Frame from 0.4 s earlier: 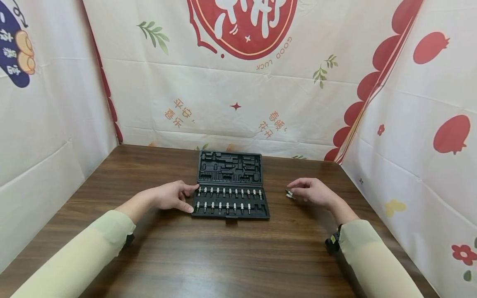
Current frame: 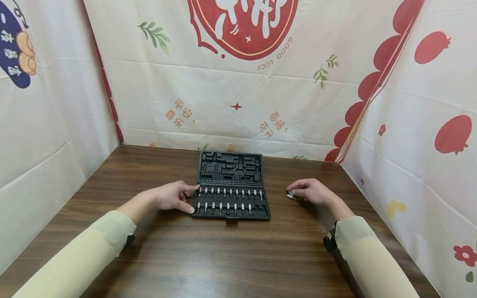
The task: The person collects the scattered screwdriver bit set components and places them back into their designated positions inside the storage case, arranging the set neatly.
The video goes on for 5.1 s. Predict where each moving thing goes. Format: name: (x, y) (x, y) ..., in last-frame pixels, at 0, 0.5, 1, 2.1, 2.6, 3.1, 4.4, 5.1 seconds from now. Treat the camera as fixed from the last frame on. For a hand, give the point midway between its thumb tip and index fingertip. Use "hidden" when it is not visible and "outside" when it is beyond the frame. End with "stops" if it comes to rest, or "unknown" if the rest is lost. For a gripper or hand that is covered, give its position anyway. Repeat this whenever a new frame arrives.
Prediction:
small silver socket bit: (290, 192) (291, 191) (294, 190) (294, 179) (284, 175) (278, 178) (259, 205) (257, 207)
right hand: (297, 191) (300, 191) (302, 192) (301, 179) (291, 175) (284, 177) (267, 205) (264, 205)

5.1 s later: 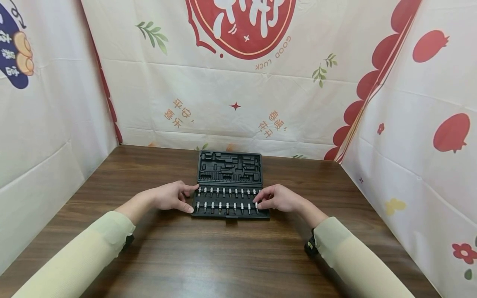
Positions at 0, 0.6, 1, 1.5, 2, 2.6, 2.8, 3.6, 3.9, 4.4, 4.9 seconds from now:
right hand: (263, 205) (262, 203) (262, 203) (262, 203) (262, 203) (263, 201) (270, 196) (298, 192) stops

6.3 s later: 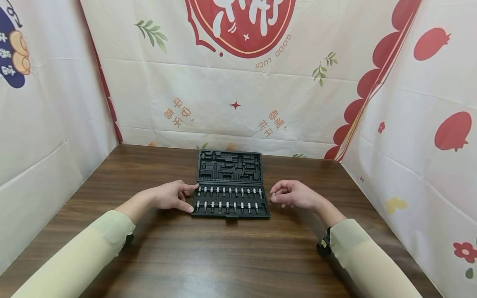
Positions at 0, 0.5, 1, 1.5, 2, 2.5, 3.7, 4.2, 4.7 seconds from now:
small silver socket bit: (273, 195) (267, 202) (264, 205) stops
right hand: (280, 197) (274, 202) (271, 204) (269, 202) (269, 202) (269, 202) (269, 202) (269, 202) (273, 189)

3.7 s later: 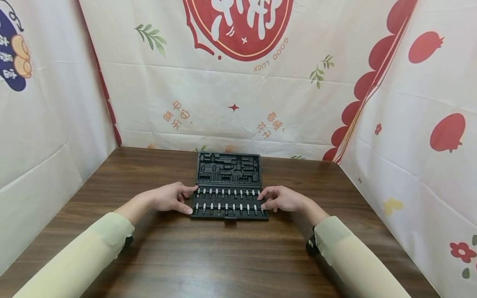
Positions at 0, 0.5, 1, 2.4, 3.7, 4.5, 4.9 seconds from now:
right hand: (268, 203) (268, 204) (272, 190) (274, 148) (277, 147) (270, 160) (270, 163)

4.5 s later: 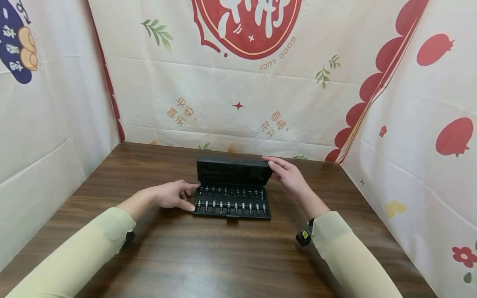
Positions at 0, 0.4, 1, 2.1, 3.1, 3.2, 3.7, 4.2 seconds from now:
black plastic bit storage case: (233, 187) (233, 189) (233, 191) (232, 193) (232, 196) stops
left hand: (205, 196) (203, 190) (205, 168) (221, 166) (224, 180) (225, 182) (225, 191) (224, 197)
right hand: (274, 160) (274, 163) (274, 168) (267, 174) (260, 185) (259, 187) (257, 195) (256, 201)

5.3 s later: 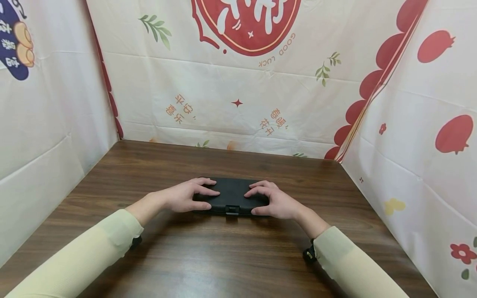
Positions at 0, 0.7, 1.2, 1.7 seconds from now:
right hand: (256, 204) (241, 202) (236, 196) (237, 196)

